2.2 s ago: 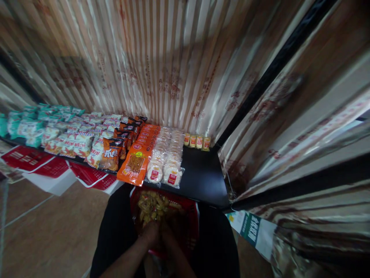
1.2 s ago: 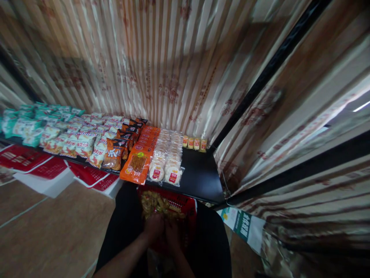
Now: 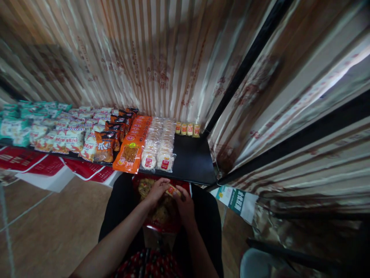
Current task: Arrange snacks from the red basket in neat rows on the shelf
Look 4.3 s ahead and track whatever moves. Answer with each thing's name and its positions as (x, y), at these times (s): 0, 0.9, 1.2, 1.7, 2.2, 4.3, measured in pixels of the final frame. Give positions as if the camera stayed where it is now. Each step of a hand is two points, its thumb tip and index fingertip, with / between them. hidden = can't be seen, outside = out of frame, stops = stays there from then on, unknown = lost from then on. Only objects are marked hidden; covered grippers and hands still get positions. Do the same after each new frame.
small yellow snack packet with red label: (172, 191) (186, 173) (191, 165) (194, 159) (196, 151) (206, 132)
left hand: (171, 186)/(171, 182) (184, 179)/(183, 175) (189, 172)/(188, 170) (192, 165)/(192, 161) (195, 157)/(195, 155) unknown
right hand: (175, 192)/(176, 186) (190, 177)/(193, 173) (193, 172)/(193, 168) (196, 164)/(196, 161) (200, 156)/(199, 154) (202, 141)/(207, 135)

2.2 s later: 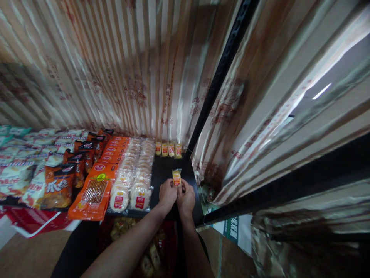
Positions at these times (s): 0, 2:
small yellow snack packet with red label: (176, 178) (187, 152)
right hand: (181, 185)/(180, 180) (184, 162)/(189, 155)

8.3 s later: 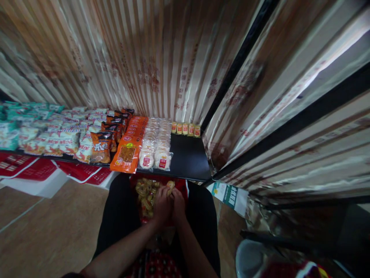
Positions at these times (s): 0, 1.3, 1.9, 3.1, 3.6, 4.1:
small yellow snack packet with red label: (171, 186) (186, 177) (189, 163) (190, 149) (197, 140) (200, 135)
left hand: (168, 195)/(171, 190) (182, 183)/(185, 179) (185, 169)/(188, 166) (193, 153)/(193, 153) (197, 147)/(199, 144) (199, 143)/(200, 138)

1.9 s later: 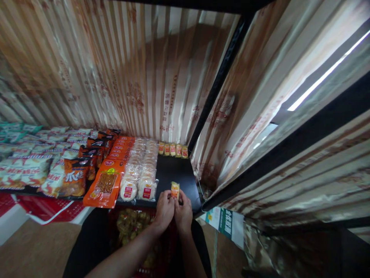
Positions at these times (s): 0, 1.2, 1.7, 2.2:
small yellow snack packet with red label: (175, 191) (177, 173) (184, 163) (187, 156)
left hand: (171, 198)/(174, 194) (179, 178)/(179, 177) (184, 171)/(185, 167) (186, 165)/(187, 159)
right hand: (176, 198)/(178, 190) (178, 181)/(177, 178) (184, 170)/(186, 165) (186, 165)/(189, 159)

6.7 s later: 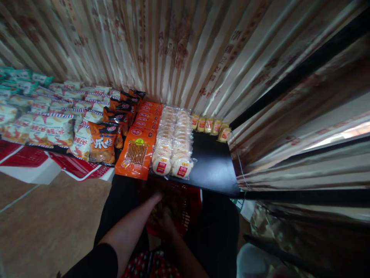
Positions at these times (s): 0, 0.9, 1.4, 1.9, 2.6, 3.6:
small yellow snack packet with red label: hidden hidden (172, 194) (180, 198) (183, 203) (211, 183)
right hand: (154, 213)/(153, 214) (167, 196)/(165, 189) (175, 202)/(172, 192) (183, 206)/(183, 196) (189, 222)/(184, 210) (214, 196)/(212, 187)

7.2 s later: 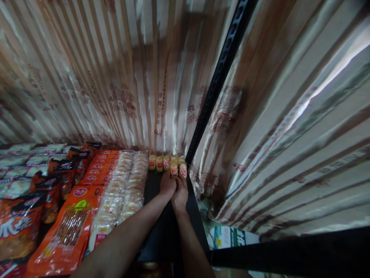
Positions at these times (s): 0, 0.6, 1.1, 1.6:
right hand: (176, 183)/(174, 176) (180, 182)/(183, 172) (182, 188)/(183, 177) (177, 226)/(178, 209)

